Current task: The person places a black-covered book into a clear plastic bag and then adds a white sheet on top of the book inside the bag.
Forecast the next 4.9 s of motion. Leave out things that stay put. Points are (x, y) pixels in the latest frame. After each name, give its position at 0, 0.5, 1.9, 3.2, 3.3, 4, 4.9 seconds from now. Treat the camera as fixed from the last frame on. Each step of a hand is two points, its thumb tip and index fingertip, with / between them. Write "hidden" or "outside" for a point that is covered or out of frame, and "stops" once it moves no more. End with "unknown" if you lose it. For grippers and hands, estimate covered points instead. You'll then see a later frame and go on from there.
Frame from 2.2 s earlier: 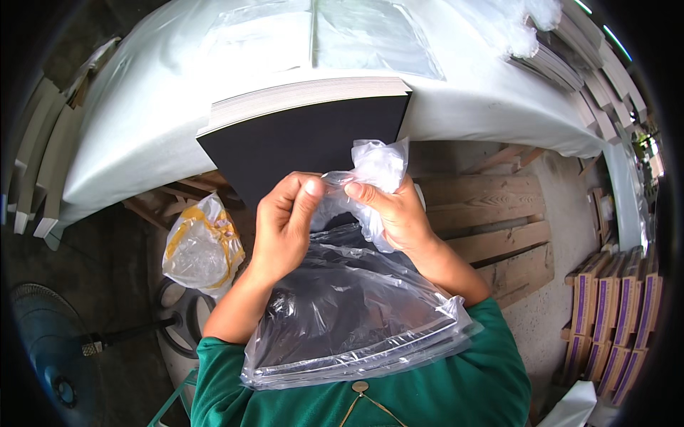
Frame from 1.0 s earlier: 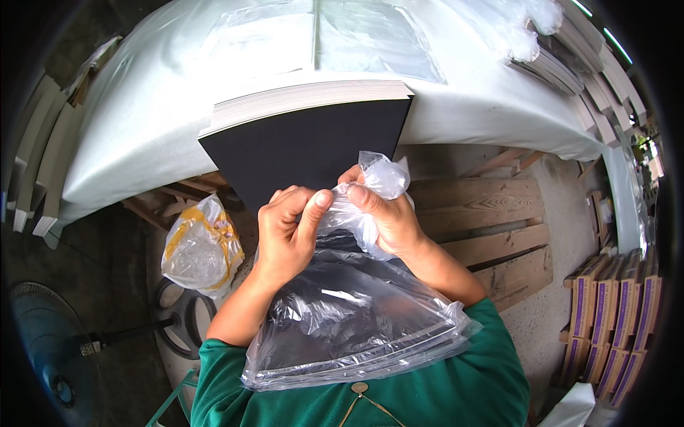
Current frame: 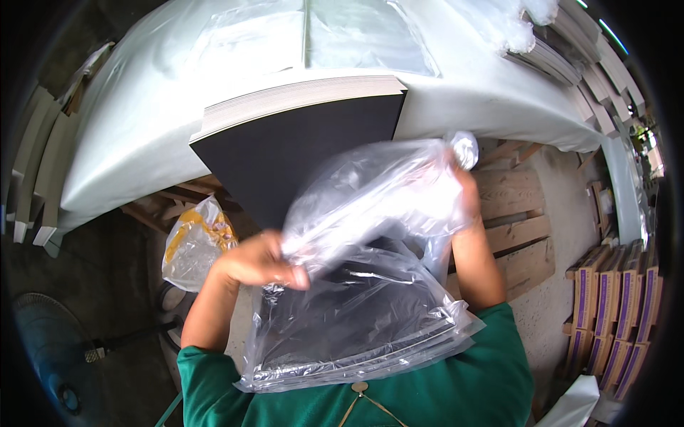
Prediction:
bunch of clear plastic bags: (457, 160) (441, 161) (419, 191) (374, 181) (374, 183) (391, 199) (441, 144)
black and white board: (302, 149) (302, 149) (337, 284) (339, 302) stops
clear plastic bag: (369, 203) (317, 215) (338, 289) (343, 308) stops
clear plastic bag: hidden hidden hidden hidden hidden (280, 217) (304, 161)
left hand: (277, 254)/(288, 242) (205, 268)/(239, 234) (266, 243)/(264, 242) (324, 195)/(319, 199) (321, 196)/(318, 199) (173, 183)/(195, 201) (203, 196)/(197, 159)
right hand: (441, 166)/(425, 170) (400, 171)/(411, 162) (411, 176)/(404, 173) (353, 179)/(346, 175) (355, 177)/(347, 174) (387, 207)/(384, 212) (422, 118)/(424, 111)

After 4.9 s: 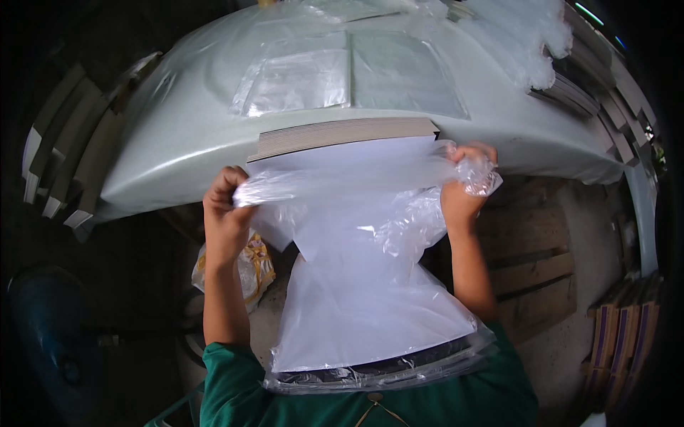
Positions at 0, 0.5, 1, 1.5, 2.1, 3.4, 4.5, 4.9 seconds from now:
bunch of clear plastic bags: (465, 181) (437, 201) (490, 240) (421, 241) (407, 218) (395, 221) (414, 212) (457, 199)
black and white board: (347, 197) (344, 191) (363, 264) (364, 309) (380, 319) stops
clear plastic bag: (347, 192) (345, 201) (363, 261) (363, 319) (378, 326) stops
clear plastic bag: hidden hidden hidden hidden hidden hidden (385, 254) (392, 242)
left hand: (252, 214)/(251, 181) (246, 221)/(251, 179) (275, 249)/(280, 243) (296, 261)/(298, 259) (362, 224)/(357, 227) (349, 229)/(349, 235) (359, 286)/(361, 281) (317, 281)/(322, 266)
right hand: (448, 158)/(450, 151) (441, 172)/(432, 144) (471, 244)/(463, 229) (406, 246)/(404, 241) (396, 209)/(358, 181) (375, 226)/(372, 220) (408, 213)/(402, 214) (449, 194)/(432, 203)

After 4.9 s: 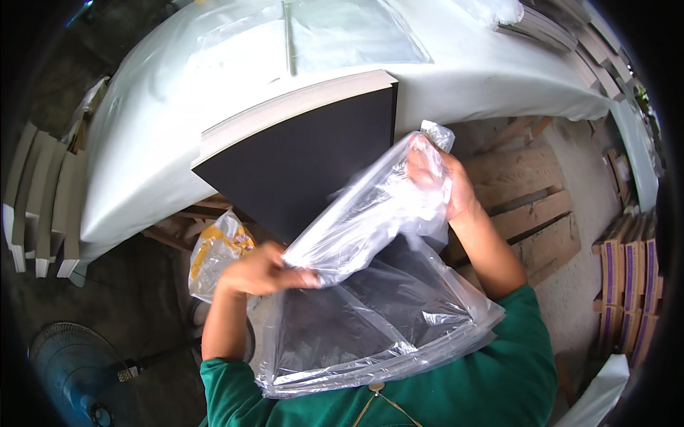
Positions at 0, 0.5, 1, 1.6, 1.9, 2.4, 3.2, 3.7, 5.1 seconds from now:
bunch of clear plastic bags: (433, 155) (434, 158) (463, 197) (422, 211) (430, 188) (380, 191) (377, 200) (398, 201) (415, 109)
black and white board: (302, 160) (302, 160) (314, 232) (347, 280) (355, 280) (359, 299) stops
black and white board: hidden hidden (311, 160) (311, 160) (311, 160) (311, 160) (311, 160) (311, 160) (299, 181)
clear plastic bag: (363, 219) (302, 222) (315, 232) (349, 284) (358, 283) (361, 302) stops
clear plastic bag: hidden hidden hidden hidden hidden hidden hidden (354, 218) (276, 163)
left hand: (296, 273)/(299, 254) (216, 264)/(234, 214) (219, 257)/(219, 248) (281, 245)/(284, 241) (283, 258)/(280, 249) (339, 205)/(334, 210) (342, 217)/(340, 229) (307, 205)/(323, 213) (205, 194)/(199, 171)
right hand: (423, 149)/(405, 164) (403, 168)/(406, 156) (432, 168)/(429, 147) (396, 208)/(390, 206) (426, 163)/(412, 160) (368, 190)/(354, 189) (368, 204)/(365, 204) (386, 219)/(397, 219) (408, 106)/(388, 83)

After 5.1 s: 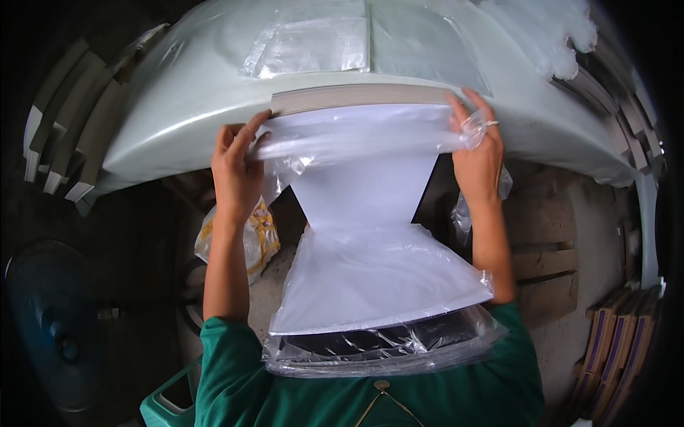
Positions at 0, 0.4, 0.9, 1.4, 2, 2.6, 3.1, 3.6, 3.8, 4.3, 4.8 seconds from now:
bunch of clear plastic bags: (472, 133) (507, 219) (452, 215) (417, 202) (410, 202) (403, 212) (410, 220) (383, 242) (392, 210) (382, 228) (403, 243)
black and white board: (358, 165) (373, 241) (377, 290) (385, 295) stops
clear plastic bag: (358, 139) (373, 241) (379, 298) (388, 298) stops
left hand: (262, 152)/(266, 127) (289, 227)/(298, 218) (303, 237)/(301, 235) (396, 205)/(389, 198) (389, 209)/(390, 203) (387, 209)/(381, 208) (378, 198)/(377, 204) (283, 188)/(297, 201) (317, 197)/(327, 184) (332, 169)/(318, 159) (340, 278)/(354, 267)
right hand: (466, 129)/(457, 104) (481, 234)/(472, 208) (435, 206)/(430, 204) (425, 187)/(386, 165) (417, 198)/(412, 188) (406, 204)/(401, 208) (431, 222)/(438, 222) (437, 223)/(425, 225) (429, 198)/(418, 200) (434, 208)/(422, 213) (466, 183)/(455, 185)

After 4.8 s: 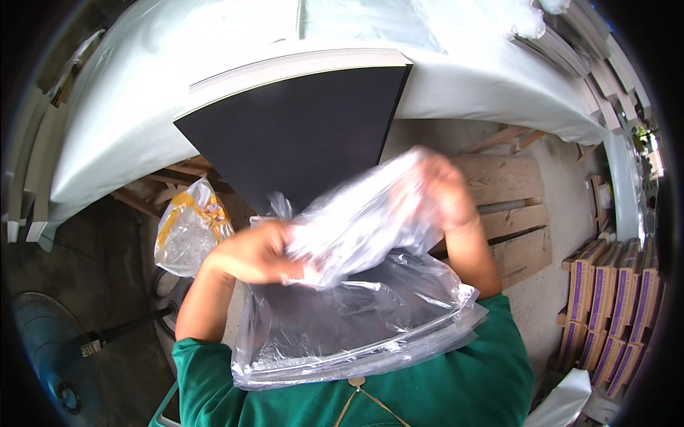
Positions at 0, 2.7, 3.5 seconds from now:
bunch of clear plastic bags: (358, 222) (338, 280) (341, 288)
black and white board: (299, 139) (335, 274) (348, 290)
left hand: (289, 279)/(304, 263) (254, 218)/(252, 215) (290, 12)/(290, 1)
right hand: (421, 151)/(407, 155) (369, 190)/(367, 186) (368, 200)/(376, 189)

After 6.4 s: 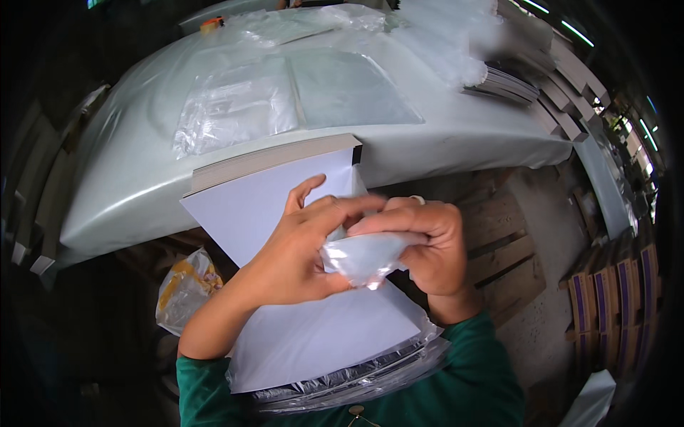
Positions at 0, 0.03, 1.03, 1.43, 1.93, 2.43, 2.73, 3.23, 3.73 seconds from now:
bunch of clear plastic bags: (366, 254) (373, 243) (340, 237) (316, 234) (317, 250) (319, 254) (325, 256) (333, 259) (346, 252)
left hand: (367, 294)/(360, 221) (357, 288)/(352, 238) (290, 245)/(283, 251) (286, 232)/(291, 233) (283, 240)/(282, 243) (282, 237)/(286, 238) (291, 239)/(296, 237) (307, 282)/(299, 289) (237, 264)/(250, 267)
right hand: (394, 235)/(379, 229) (405, 224)/(393, 227) (364, 197)/(350, 191) (311, 233)/(303, 221) (311, 234)/(303, 225) (321, 233)/(316, 236) (334, 226)/(333, 231) (354, 231)/(353, 228) (401, 220)/(380, 221)

